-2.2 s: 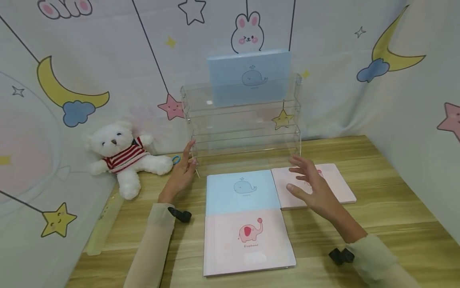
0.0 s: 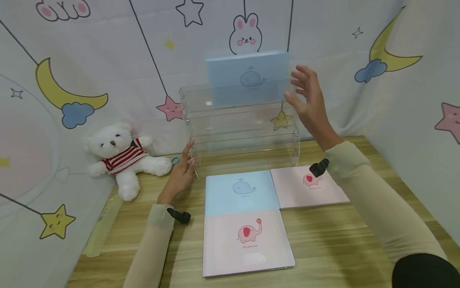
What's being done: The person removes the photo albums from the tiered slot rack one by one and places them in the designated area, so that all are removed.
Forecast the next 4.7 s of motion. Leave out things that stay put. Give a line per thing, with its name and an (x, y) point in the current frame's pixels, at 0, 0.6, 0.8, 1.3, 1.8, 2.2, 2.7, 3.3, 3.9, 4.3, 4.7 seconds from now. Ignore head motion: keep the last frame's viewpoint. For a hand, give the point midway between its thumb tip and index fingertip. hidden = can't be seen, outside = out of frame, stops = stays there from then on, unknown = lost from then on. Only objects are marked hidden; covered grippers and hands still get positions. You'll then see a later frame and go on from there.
light blue photo album with whale: (248, 80) (248, 80) (248, 80) (248, 80) (248, 80) (248, 80) (248, 81) (248, 81) (247, 77) (249, 67) (252, 61)
right hand: (285, 81) (281, 66) (279, 64) (273, 60) (271, 61) (266, 62) (263, 64) (262, 63) (263, 57) (267, 46) (272, 41)

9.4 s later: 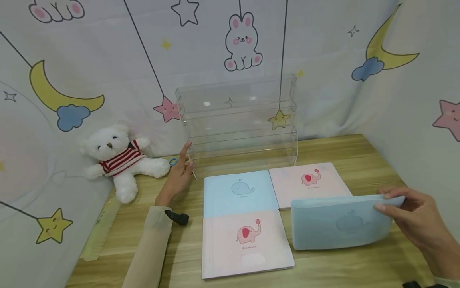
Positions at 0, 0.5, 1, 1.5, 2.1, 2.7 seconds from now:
light blue photo album with whale: (344, 224) (343, 237) (338, 231) (334, 229) stops
right hand: (374, 204) (369, 212) (353, 200) (342, 200) (335, 202) (339, 201)

